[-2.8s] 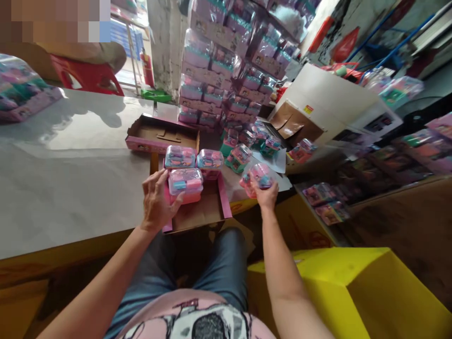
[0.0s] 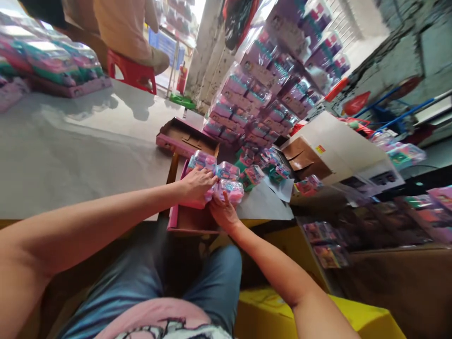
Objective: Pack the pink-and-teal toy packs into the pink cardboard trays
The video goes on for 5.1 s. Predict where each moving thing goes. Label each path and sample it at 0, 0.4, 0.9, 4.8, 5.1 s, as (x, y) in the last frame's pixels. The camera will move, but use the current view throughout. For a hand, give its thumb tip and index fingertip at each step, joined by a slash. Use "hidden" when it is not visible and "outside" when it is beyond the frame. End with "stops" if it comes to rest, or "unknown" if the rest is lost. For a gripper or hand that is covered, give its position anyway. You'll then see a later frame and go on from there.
pink toy pack with clear lid: (196, 191) (196, 190) (202, 181) stops
left hand: (205, 202)/(217, 179) (207, 196)/(215, 176) (234, 204)/(244, 178) unknown
right hand: (213, 208)/(205, 203) (216, 210)/(208, 207) (231, 213)/(232, 209) (253, 189)/(269, 187) (250, 180)/(266, 175)

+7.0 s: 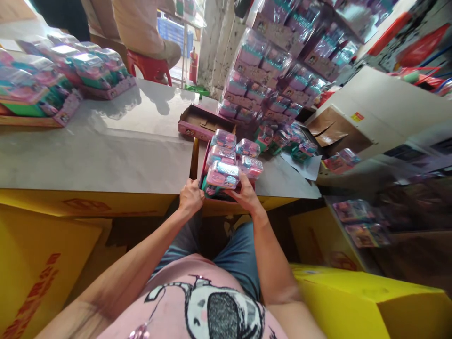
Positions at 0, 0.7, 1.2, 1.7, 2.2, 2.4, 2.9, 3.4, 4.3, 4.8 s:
pink-and-teal toy pack: (265, 137) (265, 137) (265, 137) (265, 138) (291, 178) (291, 218) (265, 234) (260, 232) (254, 245) (260, 192)
right hand: (225, 190)/(232, 171) (211, 182)/(212, 163) (242, 177)/(241, 169) (261, 128)/(275, 125) (307, 171)/(309, 172) (311, 212)/(307, 209) (268, 250)/(274, 223) (262, 240)/(270, 224) (277, 223)/(258, 205) (264, 201)/(269, 183)

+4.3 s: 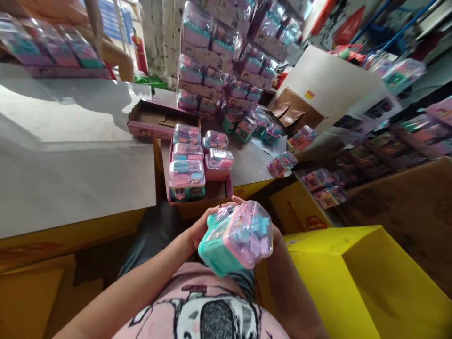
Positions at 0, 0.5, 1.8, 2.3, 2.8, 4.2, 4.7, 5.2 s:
pink-and-teal toy pack: (235, 238) (233, 183) (241, 232) (236, 181) (223, 176) (221, 180) (226, 178) (222, 180)
pink cardboard tray: (201, 177) (201, 177) (201, 177) (201, 177) (201, 177) (193, 172) (199, 173) (199, 173)
left hand: (220, 206)/(234, 212) (204, 180)/(202, 168) (223, 230)/(231, 199) (206, 180)/(204, 159) (207, 182)/(208, 164) (233, 187)/(242, 166) (199, 186)/(205, 165) (193, 188)/(203, 165)
right hand: (250, 213)/(232, 198) (237, 193)/(240, 173) unknown

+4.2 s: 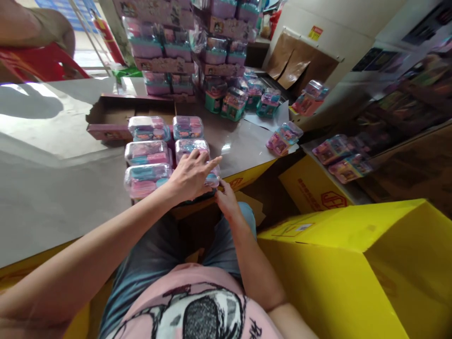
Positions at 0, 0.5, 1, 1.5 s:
pink-and-teal toy pack: (203, 177) (199, 177) (201, 178) (187, 180)
left hand: (215, 185)/(222, 157) (171, 192)/(174, 166) (165, 195)/(172, 165) (161, 160)/(152, 136)
right hand: (215, 190)/(214, 178) (176, 197)/(171, 195) (185, 196)/(182, 197) (173, 152)/(176, 132)

